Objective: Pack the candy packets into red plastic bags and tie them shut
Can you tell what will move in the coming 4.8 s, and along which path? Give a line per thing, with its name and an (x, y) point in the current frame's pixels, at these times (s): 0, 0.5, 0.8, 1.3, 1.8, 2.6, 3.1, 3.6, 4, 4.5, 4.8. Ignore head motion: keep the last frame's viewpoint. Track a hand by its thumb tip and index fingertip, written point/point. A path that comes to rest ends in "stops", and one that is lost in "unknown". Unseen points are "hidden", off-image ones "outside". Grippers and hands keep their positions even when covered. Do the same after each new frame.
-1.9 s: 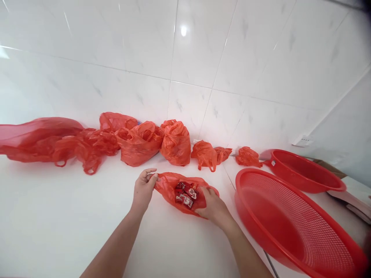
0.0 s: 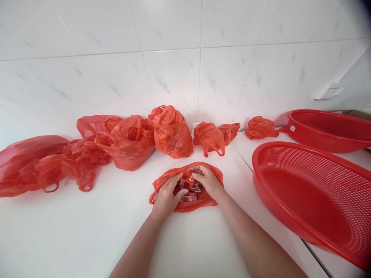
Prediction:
bunch of red candy packets: (189, 189) (187, 190) (186, 190) (186, 190) (186, 189) (186, 189) (180, 188) (183, 189) (184, 187) (185, 187) (185, 183)
left hand: (185, 189)/(183, 175) (175, 183)/(177, 173) (175, 182)/(177, 175) (175, 181)/(177, 175) (170, 180)/(174, 175) (169, 180)/(166, 168) (169, 180)/(168, 169) (169, 180)/(171, 173) stops
right hand: (193, 174)/(192, 170) (192, 175)/(191, 175) (186, 189)/(189, 179) (193, 177)/(192, 175) (193, 174)/(194, 177) (200, 179)/(193, 170) (185, 186)/(180, 175) (192, 177)/(186, 171) (190, 198)/(192, 194) (194, 183)/(193, 184) (182, 202)/(183, 201)

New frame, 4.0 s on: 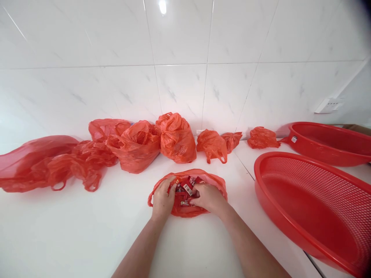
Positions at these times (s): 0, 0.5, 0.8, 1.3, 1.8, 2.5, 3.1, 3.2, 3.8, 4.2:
right hand: (192, 202)/(195, 199) (197, 188)/(196, 189) (184, 207)/(186, 206) (194, 187)/(194, 188) (197, 191)/(195, 191) (203, 188)/(198, 185) (202, 185)/(198, 189) (202, 184)/(198, 189) (195, 182)/(190, 178) (185, 193)/(185, 184)

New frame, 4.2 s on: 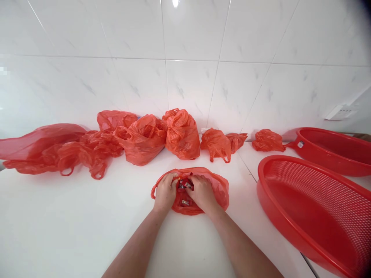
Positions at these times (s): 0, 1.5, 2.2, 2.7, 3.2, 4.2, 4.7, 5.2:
left hand: (175, 180)/(180, 178) (174, 179)/(179, 176) (173, 179)/(178, 175) (179, 181)/(183, 177) (178, 182)/(184, 177) (178, 182)/(182, 180) (182, 185)/(185, 179) (176, 180)/(180, 178)
right hand: (187, 188)/(187, 180) (184, 191)/(181, 184) (182, 187)/(179, 180) (196, 195)/(196, 195) (192, 189)/(191, 186) (189, 184)/(189, 182) (190, 185)/(195, 190) (195, 181)/(194, 184)

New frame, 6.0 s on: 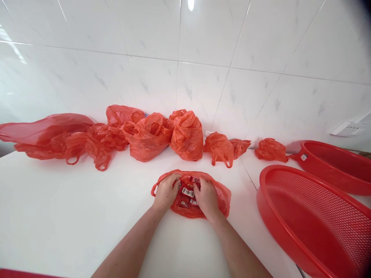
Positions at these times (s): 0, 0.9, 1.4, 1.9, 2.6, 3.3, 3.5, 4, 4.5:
red plastic bag: (191, 195) (195, 196) (200, 192) (206, 176) (201, 181) (203, 200) (203, 206) (197, 206) (190, 193)
bunch of red candy packets: (188, 194) (195, 192) (197, 190) (195, 185) (193, 178) hidden hidden hidden hidden
left hand: (178, 180)/(183, 178) (162, 186)/(154, 173) (158, 160)/(152, 149) (165, 143)/(165, 124) (172, 191)/(163, 159) (174, 177)/(174, 173) (173, 179)/(174, 176) (177, 178)/(173, 174) (178, 167)/(177, 170)
right hand: (197, 184)/(195, 180) (228, 207)/(235, 192) (239, 184)/(236, 174) (261, 168)/(260, 161) (243, 184)/(237, 184) (268, 176)/(275, 173) (276, 176)/(276, 160) (218, 182)/(213, 173) (205, 166)/(201, 165)

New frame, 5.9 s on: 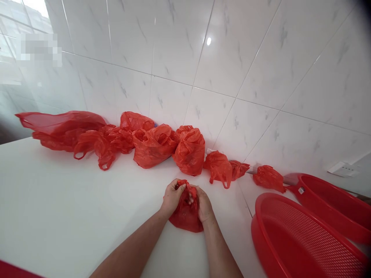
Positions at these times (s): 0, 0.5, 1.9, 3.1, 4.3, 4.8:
red plastic bag: (186, 211) (207, 208) (193, 208) (115, 180) stops
red plastic bag: (219, 168) (219, 168) (219, 168) (219, 168) (210, 183) (197, 190)
left hand: (187, 184)/(187, 186) (189, 193)/(194, 194) (197, 209)/(196, 189) unknown
right hand: (197, 187)/(189, 189) (198, 193)/(194, 186) (207, 190)/(206, 190) (228, 185)/(223, 185) (184, 197)/(182, 194) unknown

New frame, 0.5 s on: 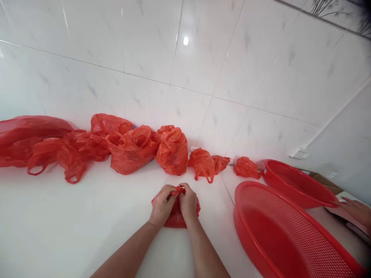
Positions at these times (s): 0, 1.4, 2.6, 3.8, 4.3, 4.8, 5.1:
red plastic bag: (176, 210) (166, 212) (69, 198) stops
red plastic bag: (202, 164) (202, 164) (202, 164) (192, 181) (179, 190) (192, 184) (190, 183)
left hand: (173, 194)/(177, 195) (182, 209)/(180, 189) unknown
right hand: (182, 193)/(178, 186) (191, 188)/(191, 188) (210, 180)/(206, 181) (168, 200)/(165, 197) unknown

